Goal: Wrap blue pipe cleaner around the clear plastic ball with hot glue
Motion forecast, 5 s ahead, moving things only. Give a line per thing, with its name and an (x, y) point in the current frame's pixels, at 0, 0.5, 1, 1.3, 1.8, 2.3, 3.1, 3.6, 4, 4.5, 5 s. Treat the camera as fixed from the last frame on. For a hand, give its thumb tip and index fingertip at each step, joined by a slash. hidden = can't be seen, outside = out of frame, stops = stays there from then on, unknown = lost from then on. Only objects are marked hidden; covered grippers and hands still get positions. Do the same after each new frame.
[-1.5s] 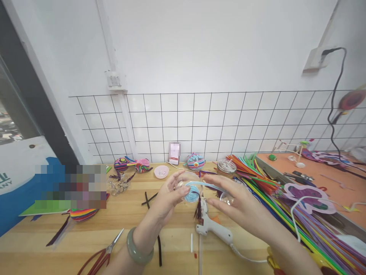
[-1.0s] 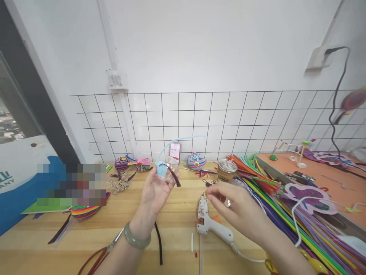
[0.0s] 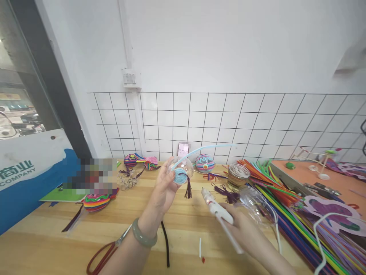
clear plastic ball: (182, 170) (189, 177) (192, 179) (192, 179) (194, 180) (192, 180) (192, 179) (186, 175) (165, 167) (187, 174) (209, 200)
light blue pipe cleaner: (180, 175) (191, 182) (193, 184) (194, 186) (196, 187) (194, 187) (194, 186) (186, 179) (166, 166) (189, 179) (216, 210)
white hot glue gun: (218, 209) (253, 201) (249, 209) (245, 209) (246, 209) (245, 208) (246, 208) (246, 207) (219, 216) (197, 234) (217, 241)
left hand: (174, 170)/(173, 158) (187, 179)/(183, 163) (189, 182)/(186, 165) (191, 184)/(186, 164) (193, 186)/(188, 164) (193, 186)/(188, 164) (191, 185)/(187, 164) (182, 175)/(180, 161) (165, 163)/(160, 159) (186, 175)/(180, 160) (215, 209)/(209, 182)
right hand: (218, 215)/(214, 211) (252, 220)/(259, 243) (246, 228)/(232, 227) (241, 228)/(231, 225) (241, 227)/(233, 228) (242, 225)/(233, 228) (242, 225)/(233, 228) (243, 223)/(230, 222) (221, 227)/(214, 224) (209, 237)/(200, 227) (238, 213)/(228, 202)

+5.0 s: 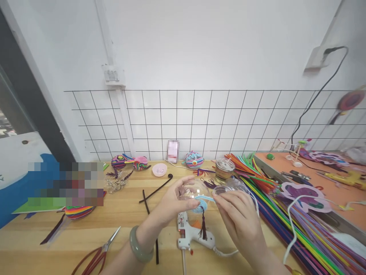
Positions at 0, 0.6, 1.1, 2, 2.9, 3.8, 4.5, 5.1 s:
clear plastic ball: (194, 196) (196, 194) (197, 194) (200, 196) (203, 196) (204, 198) stops
left hand: (199, 204)/(195, 178) (196, 199)/(195, 177) (197, 197)/(194, 177) (201, 199)/(194, 180) (206, 202)/(198, 180) (203, 198)/(197, 183) (208, 201)/(196, 184) (202, 196)/(195, 186)
right hand: (221, 205)/(211, 195) (218, 212)/(208, 202) (220, 211)/(211, 202) (216, 212)/(213, 200) (220, 211)/(211, 201) (219, 206)/(210, 197) (213, 205)/(208, 201) (217, 205)/(210, 201)

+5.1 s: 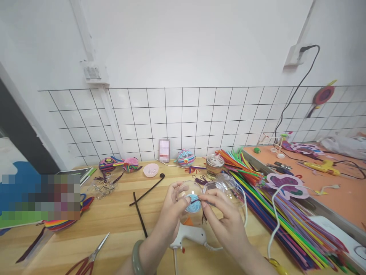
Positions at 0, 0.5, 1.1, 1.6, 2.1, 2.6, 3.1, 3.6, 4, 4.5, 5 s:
clear plastic ball: (190, 197) (188, 195) (178, 195) (188, 195) (189, 197) (191, 195) (195, 195) (199, 191) (196, 193) (193, 196) (191, 198)
light blue pipe cleaner: (193, 203) (190, 202) (181, 207) (192, 205) (192, 203) (192, 198) (197, 198) (202, 190) (198, 193) (195, 196) (193, 200)
left hand: (191, 195)/(184, 185) (188, 193)/(182, 184) (181, 206)/(181, 179) (190, 201)/(182, 178) (188, 195)/(184, 185) (182, 190)/(186, 182) (174, 184)/(193, 180) (169, 178)/(167, 179) (171, 178)/(171, 183) (177, 183)/(172, 188) (177, 180)/(179, 190)
right hand: (205, 202)/(198, 199) (201, 206)/(193, 196) (200, 214)/(188, 209) (207, 213)/(198, 205) (206, 207)/(197, 197) (201, 208)/(195, 191) (198, 208)/(199, 189) (199, 202)/(204, 183) (196, 205)/(199, 187) (194, 208)/(195, 189) (193, 210)/(194, 191)

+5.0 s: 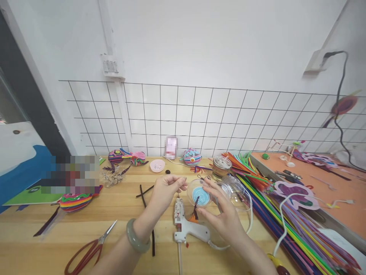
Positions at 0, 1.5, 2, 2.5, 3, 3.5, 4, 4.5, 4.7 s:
clear plastic ball: (199, 195) (193, 195) (172, 174) (170, 170) (162, 167) (173, 177) (176, 178) stops
light blue pipe cleaner: (201, 197) (195, 199) (176, 177) (168, 173) (160, 168) (172, 178) stops
white hot glue gun: (188, 228) (188, 228) (188, 228) (182, 220) (200, 197) (216, 196) stops
left hand: (187, 176)/(187, 186) (198, 191)/(192, 180) (175, 170)/(171, 163) (166, 165)/(164, 158) (158, 160)/(158, 156) (171, 169)/(173, 164) stops
right hand: (200, 207)/(202, 188) (199, 210)/(201, 193) (206, 207)/(202, 207) (204, 235)/(184, 218) (200, 207)/(194, 202) (208, 209)/(201, 210) (209, 207)/(202, 211) (209, 207)/(204, 215) (209, 207)/(211, 223)

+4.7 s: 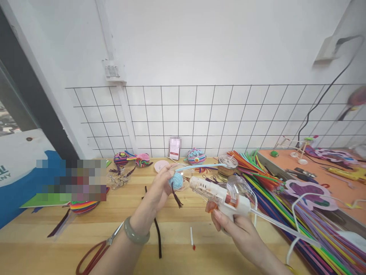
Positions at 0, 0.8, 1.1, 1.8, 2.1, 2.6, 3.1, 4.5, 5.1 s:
clear plastic ball: (180, 179) (180, 177) (179, 177) (164, 169) (156, 166) (181, 177) (196, 192) (202, 192) (206, 190)
light blue pipe cleaner: (177, 180) (177, 180) (175, 179) (160, 167) (151, 163) (176, 179) (199, 198) (203, 196) (208, 194)
white hot glue gun: (221, 196) (221, 197) (220, 197) (218, 195) (197, 207) (186, 219) (197, 223) stops
left hand: (176, 171)/(178, 164) (176, 170)/(177, 164) (175, 169)/(177, 164) (158, 162)/(164, 160) (148, 158)/(154, 156) (174, 168)/(178, 163) (197, 187)/(194, 176) (198, 187)/(192, 181) (201, 188)/(195, 174)
right hand: (215, 209)/(218, 225) (215, 209)/(221, 228) (214, 210)/(220, 228) (211, 205)/(210, 215) (203, 214)/(197, 211) (200, 216)/(193, 211) (222, 203)/(214, 192) (217, 209)/(210, 194) (215, 207)/(217, 188)

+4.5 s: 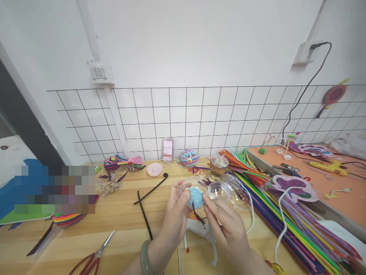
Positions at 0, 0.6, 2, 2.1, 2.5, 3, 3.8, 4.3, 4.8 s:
left hand: (189, 189)/(184, 183) (192, 190)/(187, 176) (199, 195)/(190, 181) (198, 195)/(190, 180) (194, 193)/(189, 182) (194, 194)/(189, 182) (193, 192)/(190, 184) (193, 191)/(187, 181) (195, 193)/(188, 178)
right hand: (208, 210)/(200, 195) (206, 209)/(207, 189) (207, 208)/(202, 192) (207, 208)/(201, 191) (206, 209)/(201, 194) (207, 209)/(201, 193) (206, 209)/(200, 193) (207, 209)/(200, 191) (208, 208)/(201, 188)

